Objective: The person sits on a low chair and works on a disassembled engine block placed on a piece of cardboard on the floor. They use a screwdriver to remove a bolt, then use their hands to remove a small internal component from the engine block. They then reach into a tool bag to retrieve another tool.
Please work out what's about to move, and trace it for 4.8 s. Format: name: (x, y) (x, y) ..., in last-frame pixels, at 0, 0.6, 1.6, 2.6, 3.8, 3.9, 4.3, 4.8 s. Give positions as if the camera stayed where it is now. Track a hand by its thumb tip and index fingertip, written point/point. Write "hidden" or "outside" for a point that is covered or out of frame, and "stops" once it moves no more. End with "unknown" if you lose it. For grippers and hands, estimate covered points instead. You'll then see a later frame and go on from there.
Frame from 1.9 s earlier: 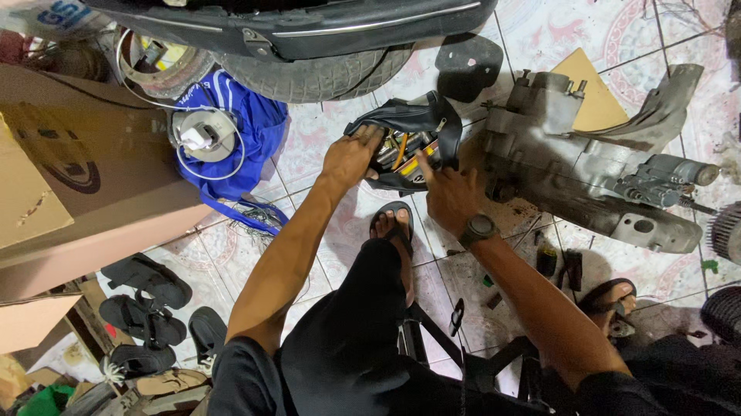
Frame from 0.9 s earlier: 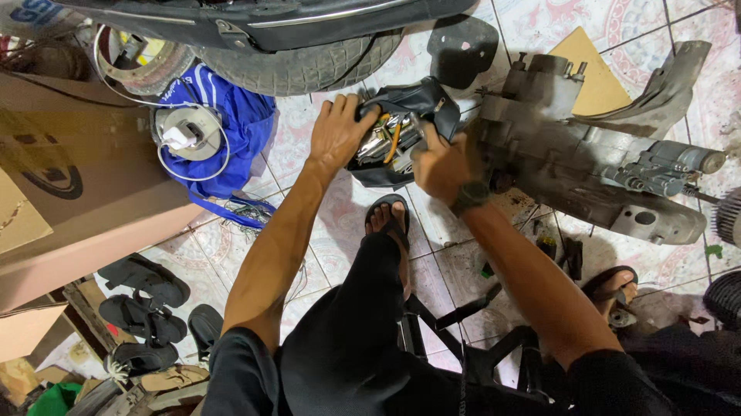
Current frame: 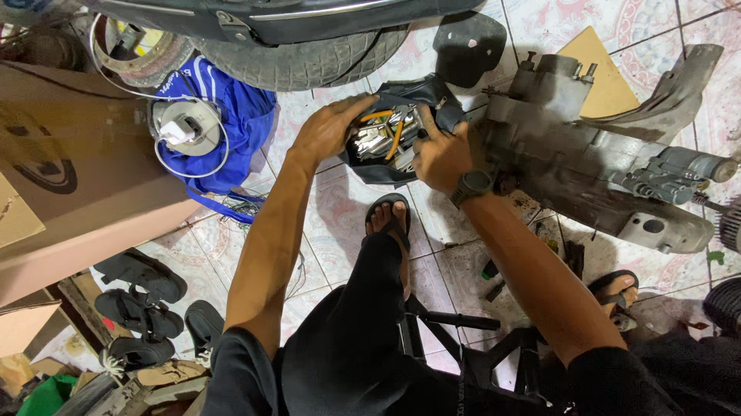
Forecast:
left hand: (355, 131)/(375, 98) (364, 168)/(384, 105) (360, 160)/(378, 98) (359, 125)/(354, 115) (382, 145)/(377, 135) (385, 146)/(383, 138) (374, 139)/(378, 128) (382, 125)/(389, 115)
right hand: (420, 159)/(419, 150) (416, 176)/(421, 155) (417, 173)/(423, 156) (419, 169)/(422, 142) (410, 162)/(412, 138) (398, 158)/(400, 135) (387, 138)/(389, 136) (407, 134)/(403, 145)

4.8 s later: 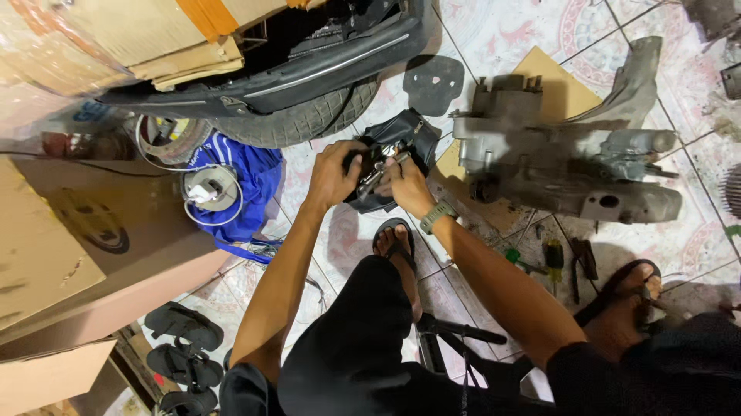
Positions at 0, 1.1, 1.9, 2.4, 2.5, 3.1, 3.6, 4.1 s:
metal T-handle socket wrench: (388, 169) outside (684, 144) (734, 141) outside (622, 171) (623, 179) (640, 178)
left hand: (361, 159)/(365, 151) (636, 140)/(652, 131) (632, 150)/(641, 143) (604, 147)/(611, 141) (608, 150)/(617, 143) (593, 173)/(598, 173) (601, 179)/(608, 177) (609, 183)/(609, 174)
right hand: (378, 162)/(381, 172) outside (681, 156)/(691, 151) outside/(730, 148) outside (649, 182)/(650, 188) (636, 178)/(650, 187) (642, 181)/(687, 140)

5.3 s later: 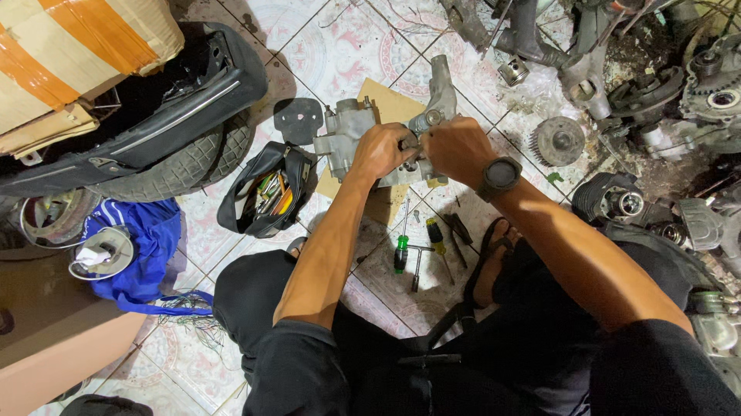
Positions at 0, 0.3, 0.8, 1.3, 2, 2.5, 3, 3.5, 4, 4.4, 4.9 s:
right hand: (434, 143)/(443, 154) (436, 144)/(440, 157) (430, 135)/(432, 141) (436, 146)/(441, 159) (433, 148)/(442, 156) (429, 149)/(433, 156) (437, 145)/(444, 159) (433, 138)/(426, 140) (434, 130)/(428, 130) (443, 137)/(444, 146) (439, 147)/(442, 159)

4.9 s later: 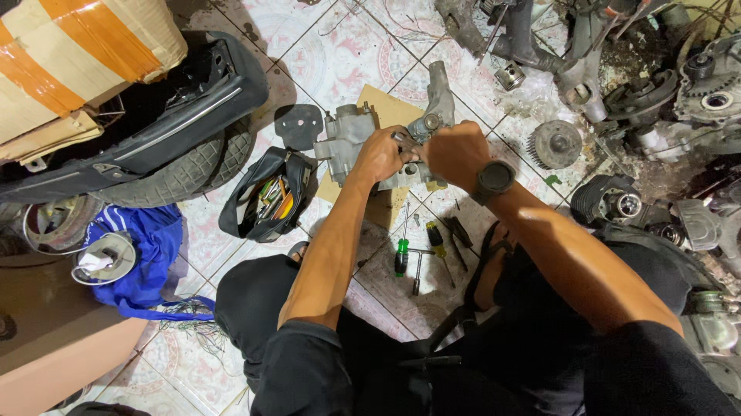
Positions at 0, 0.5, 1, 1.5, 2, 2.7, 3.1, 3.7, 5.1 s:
metal T-handle socket wrench: (418, 148) (417, 139) (424, 151) (415, 142) (420, 142) (418, 144) (419, 140) (515, 80) (381, 219)
left hand: (414, 156)/(413, 144) (417, 158)/(421, 149) (416, 158)/(420, 149) (416, 159)/(418, 152) (417, 159)/(419, 151) (416, 158)/(420, 151) (415, 156)/(420, 152) (387, 113)/(388, 104) (346, 167)/(353, 159)
right hand: (437, 150)/(440, 162) (430, 154)/(437, 154) (433, 137)/(437, 146) (431, 153)/(438, 161) (430, 142)/(430, 147) (425, 149)/(434, 151) (417, 154)/(433, 154) (508, 85)/(508, 98) (384, 230)/(385, 224)

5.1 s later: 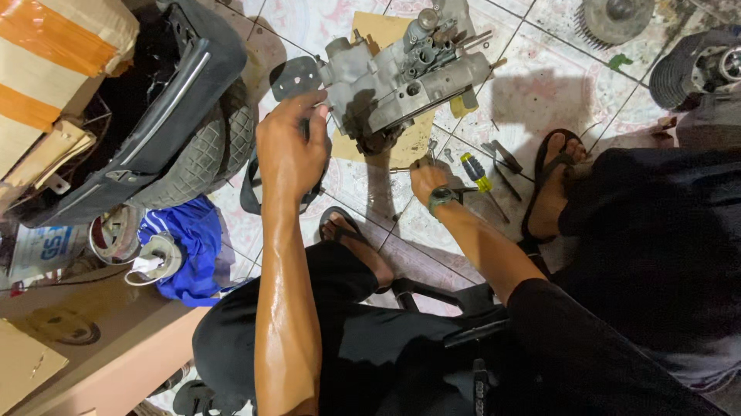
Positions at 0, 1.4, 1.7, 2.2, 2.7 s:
left hand: (322, 107)/(328, 94) (333, 115)/(338, 106) (351, 150)/(351, 149) (398, 181)/(401, 177) (407, 182)/(405, 177)
right hand: (415, 177)/(416, 171) (412, 152)/(412, 150) (415, 155)/(417, 145) (402, 183)/(410, 172) (427, 197)/(449, 176)

